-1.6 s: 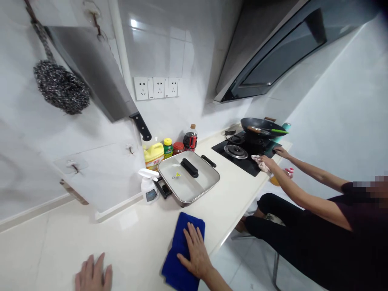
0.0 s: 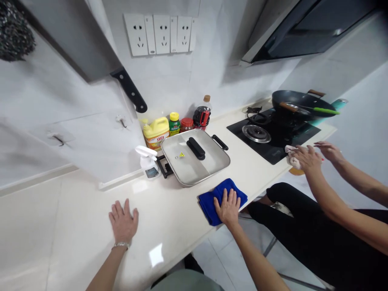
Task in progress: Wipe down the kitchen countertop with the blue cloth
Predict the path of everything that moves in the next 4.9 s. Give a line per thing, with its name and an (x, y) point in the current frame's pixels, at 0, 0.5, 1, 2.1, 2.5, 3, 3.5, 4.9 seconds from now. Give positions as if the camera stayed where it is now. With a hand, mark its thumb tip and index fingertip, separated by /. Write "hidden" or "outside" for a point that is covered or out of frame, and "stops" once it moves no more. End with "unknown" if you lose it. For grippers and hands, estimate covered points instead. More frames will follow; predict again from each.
blue cloth: (222, 201) (184, 225) (178, 224) (115, 228) (121, 206) (122, 202) (127, 234) (125, 202)
left hand: (134, 210)/(126, 201) (141, 213)/(136, 202) (184, 240)/(189, 224) (137, 219)/(132, 206) (141, 200)/(137, 188) (140, 196)/(136, 185) (147, 231)/(144, 216) (143, 192)/(142, 180)
right hand: (216, 199)/(226, 189) (175, 220)/(190, 207) (207, 224)/(206, 213) (197, 224)/(196, 215) stops

